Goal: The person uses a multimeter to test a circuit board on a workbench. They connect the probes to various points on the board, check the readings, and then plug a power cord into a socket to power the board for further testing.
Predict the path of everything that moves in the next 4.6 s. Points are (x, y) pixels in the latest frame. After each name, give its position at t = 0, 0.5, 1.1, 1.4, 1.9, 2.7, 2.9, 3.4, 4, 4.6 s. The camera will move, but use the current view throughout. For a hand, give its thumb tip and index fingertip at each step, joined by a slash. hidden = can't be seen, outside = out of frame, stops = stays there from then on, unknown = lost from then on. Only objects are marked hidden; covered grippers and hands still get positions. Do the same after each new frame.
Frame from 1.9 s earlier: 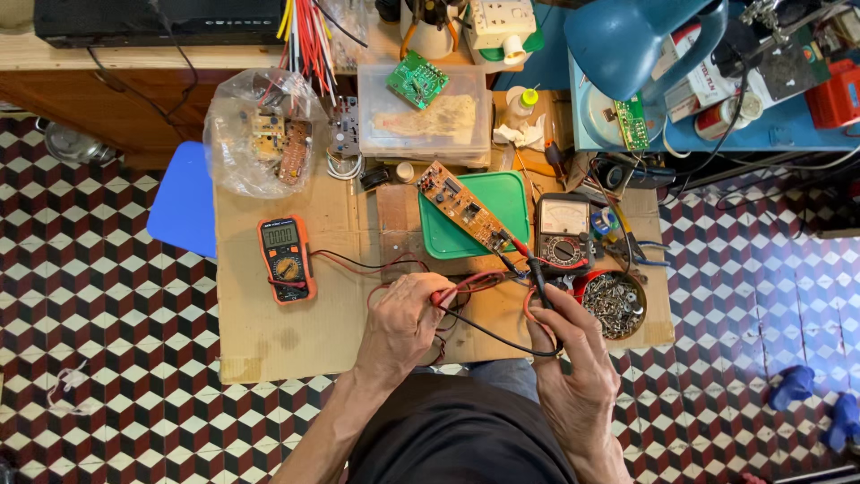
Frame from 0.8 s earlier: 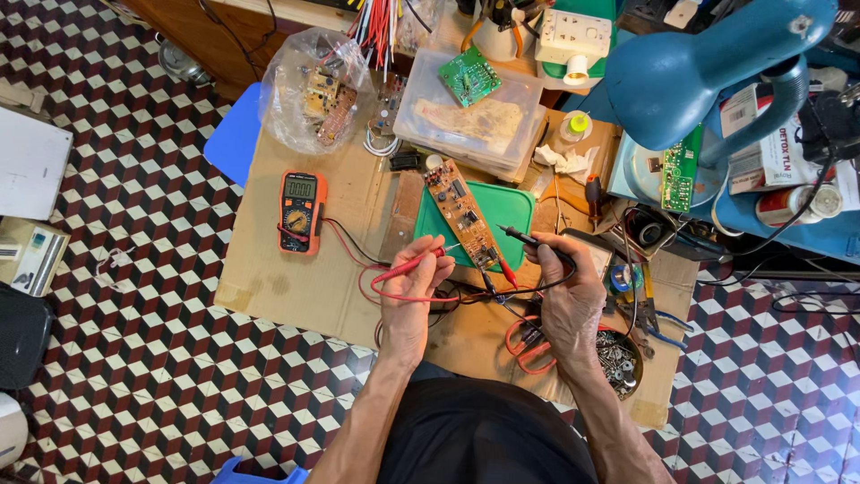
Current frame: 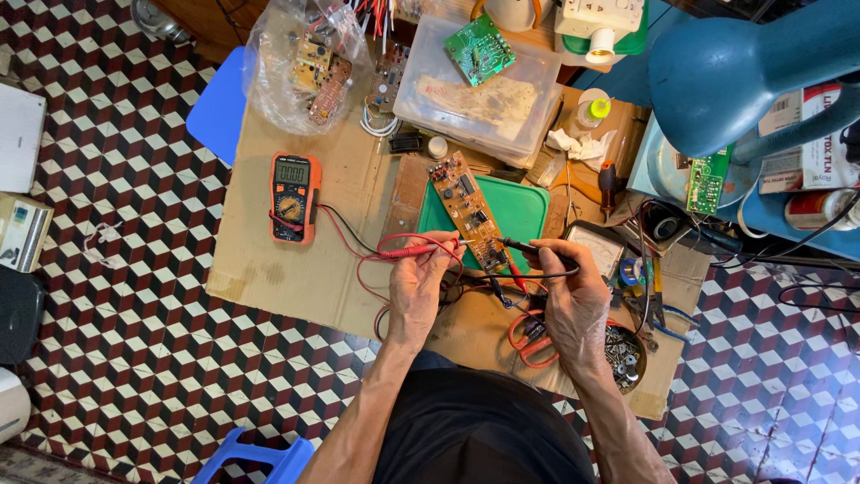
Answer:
red multimeter probe: (426, 249) (432, 243) (449, 236) (450, 235) (450, 233) (454, 231) (457, 228) (458, 227) (455, 220) (455, 218)
black multimeter probe: (529, 249) (520, 251) (495, 257) (493, 257) (491, 258) (488, 257) (489, 256) stops
left hand: (447, 248)/(450, 236) (451, 247)/(454, 234) (466, 238)/(466, 224) (468, 237)/(468, 222) (468, 236)/(468, 222) (472, 234)/(472, 222) (474, 233)/(472, 221) (471, 234)/(474, 224) (472, 229)/(469, 220) (474, 229)/(471, 218)
right hand: (545, 254)/(540, 245) (531, 258)/(528, 246) (496, 285)/(496, 265) (494, 288)/(495, 266) (493, 296)/(490, 270) (496, 301)/(485, 270) (499, 303)/(486, 269) (486, 292)/(483, 269) stops

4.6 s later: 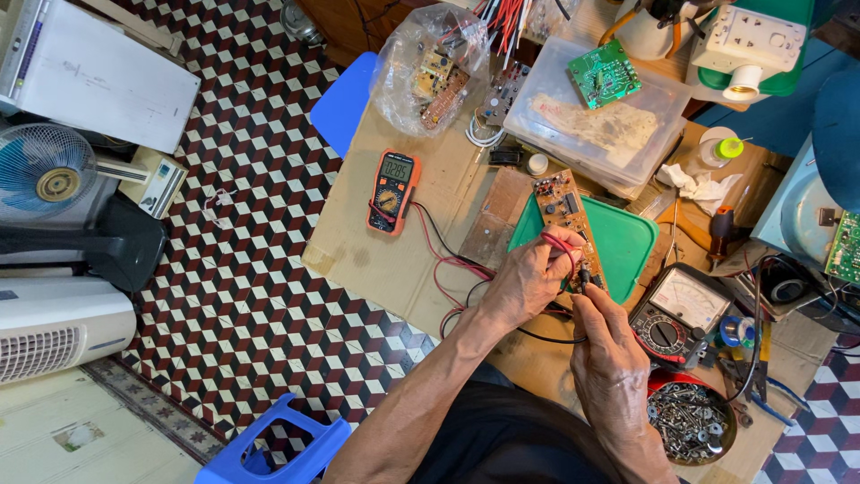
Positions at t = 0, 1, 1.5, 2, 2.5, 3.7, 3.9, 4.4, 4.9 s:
red multimeter probe: (556, 242) (556, 242) (556, 242) (556, 242) (554, 246) (539, 255) (540, 256) (543, 258) (546, 254)
black multimeter probe: (585, 278) (586, 278) (586, 279) (586, 278) (583, 283) (611, 296) (610, 296) (608, 291) (608, 287)
right hand: (577, 317)/(579, 296) (576, 316)/(580, 296) (578, 317)/(581, 294) (579, 319)/(579, 297) (579, 325)/(578, 300) (619, 312)/(619, 298) (620, 311)/(620, 296) (619, 309)/(621, 294) (618, 303)/(624, 290)

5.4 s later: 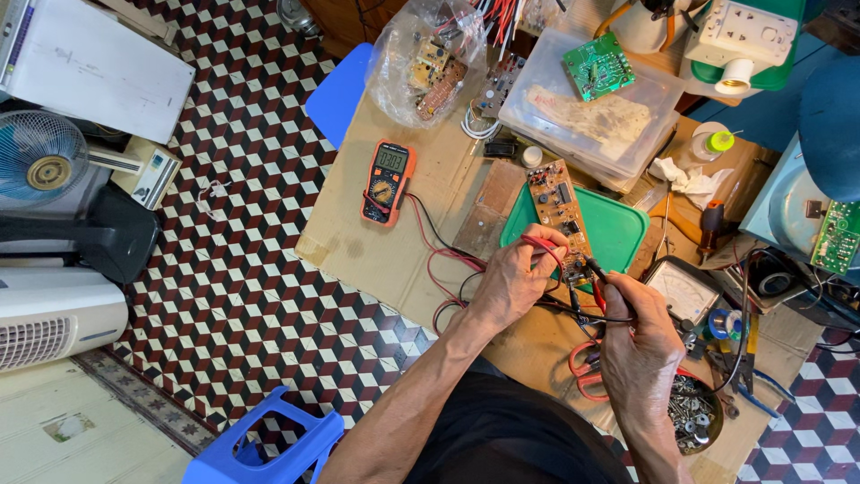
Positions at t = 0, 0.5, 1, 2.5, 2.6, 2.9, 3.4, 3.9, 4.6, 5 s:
red multimeter probe: (540, 242) (541, 241) (540, 244) (541, 232) (542, 230) (541, 231) (541, 232) (530, 237) (512, 273) (518, 287)
black multimeter probe: (599, 274) (601, 274) (601, 276) (600, 278) (600, 278) (602, 278) (601, 279) (603, 281) (614, 320) (608, 323)
left hand: (561, 252)/(556, 246) (561, 256)/(560, 252) (561, 252)/(558, 244) (563, 243)/(558, 237) (563, 243)/(558, 237) (560, 244)/(557, 239) (562, 243)/(559, 240) (555, 242)/(550, 234) (537, 275)/(534, 267) (542, 288)/(543, 275)
right hand: (609, 291)/(614, 276) (609, 291)/(613, 277) (608, 293)/(614, 280) (606, 297)/(613, 282) (607, 297)/(614, 282) (607, 297)/(614, 282) (606, 298)/(613, 283) (608, 299)/(614, 283) (613, 342)/(621, 321) (604, 346)/(612, 325)

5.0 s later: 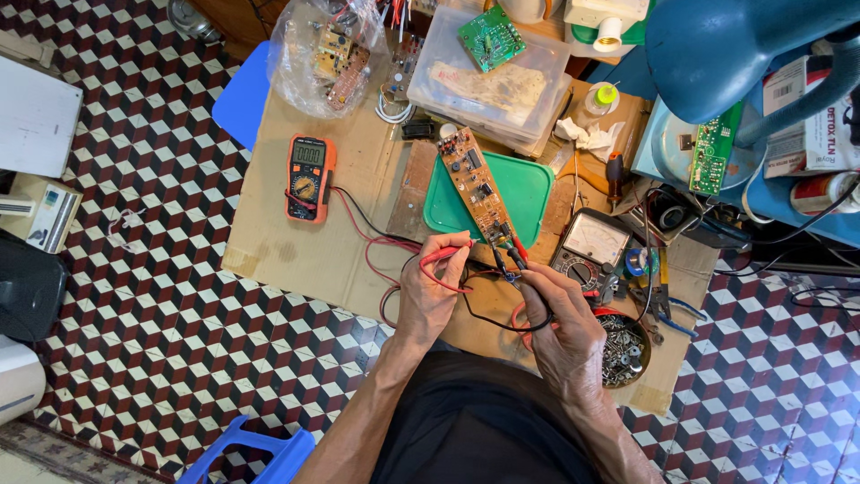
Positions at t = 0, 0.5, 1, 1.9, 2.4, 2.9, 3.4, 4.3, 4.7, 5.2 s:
red multimeter probe: (442, 253) (441, 266) (426, 302) (417, 300) (444, 281) (399, 221) (330, 182) (449, 378) (444, 398) (550, 308)
black multimeter probe: (524, 270) (530, 271) (438, 293) (441, 304) (458, 292) (527, 314) outside (433, 290) (436, 287) (350, 271)
left hand: (464, 250)/(464, 238) (460, 257)/(457, 245) (424, 309)/(429, 283) (414, 309)/(436, 273) (418, 275)/(434, 270) (395, 232)/(412, 211) (323, 193)/(338, 183) (446, 345)/(474, 358) (452, 353)/(469, 382) (351, 305)/(335, 266)
right hand: (523, 292)/(527, 271) (531, 293)/(536, 271) (442, 331)/(436, 302) (434, 309)/(435, 296) (451, 314)/(447, 301) (513, 344)/(533, 311) outside (452, 323)/(436, 256) (469, 381)/(449, 324) (542, 313)/(546, 281)

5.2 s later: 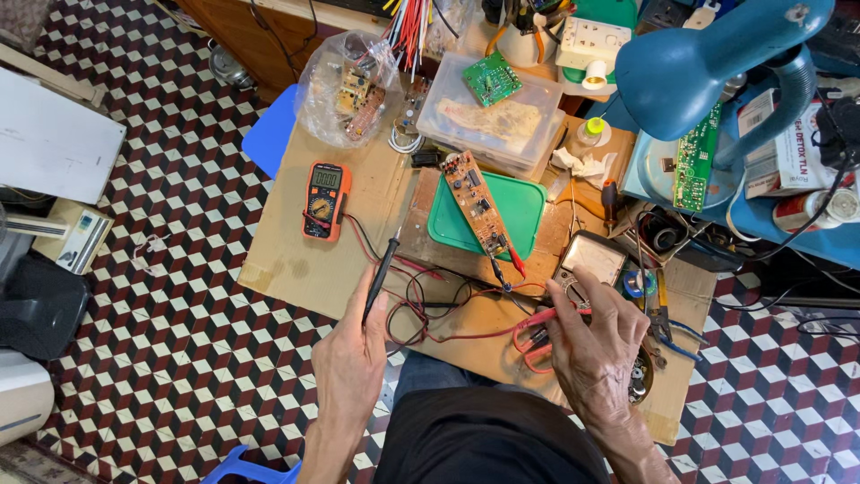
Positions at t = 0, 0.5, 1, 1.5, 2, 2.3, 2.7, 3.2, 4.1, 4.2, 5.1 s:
red multimeter probe: (559, 313) (573, 267) (502, 304) (505, 294) (552, 255) (550, 229) (531, 236) (525, 229) (515, 221) stops
black multimeter probe: (380, 276) (427, 267) (473, 298) (454, 274) (447, 258) (452, 252) (460, 247) (465, 247) hidden hidden hidden
left hand: (380, 305)/(367, 271) (394, 266)/(407, 273) (467, 314)/(474, 290) (468, 277)/(462, 260) (469, 245)/(455, 245) (468, 241)/(461, 231) (477, 232)/(474, 220) (479, 232)/(477, 219) (463, 240)/(478, 206) (462, 242)/(479, 208) (460, 249)/(479, 209)
right hand: (551, 320)/(555, 288) (571, 277)/(568, 264) (505, 304)/(494, 268) (497, 292)/(496, 258) (525, 239)/(534, 239) (532, 233)/(542, 221) (521, 240)/(528, 229) (515, 228)/(524, 222) (505, 220)/(517, 213) stops

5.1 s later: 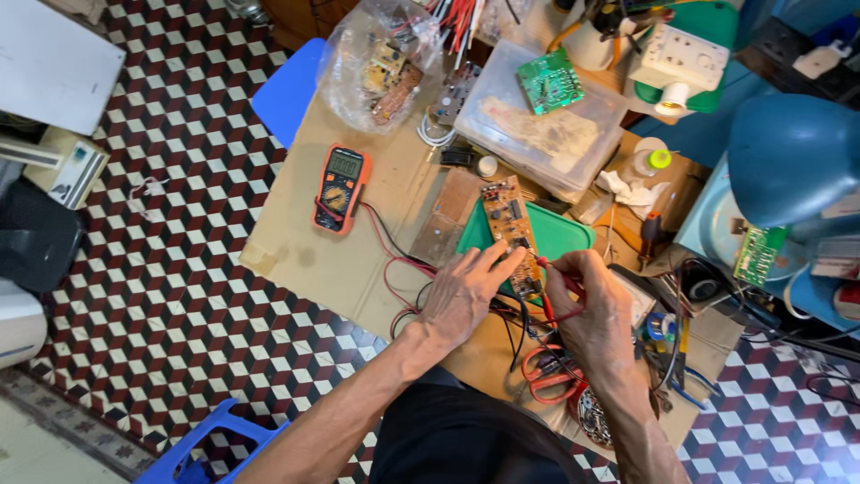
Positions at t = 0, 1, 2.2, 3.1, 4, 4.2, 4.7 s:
left hand: (489, 285)/(519, 246) (488, 276)/(510, 234) (483, 271)/(513, 234) (484, 270)/(508, 231) (482, 273)/(506, 232) (479, 277)/(504, 240) (483, 281)/(504, 243)

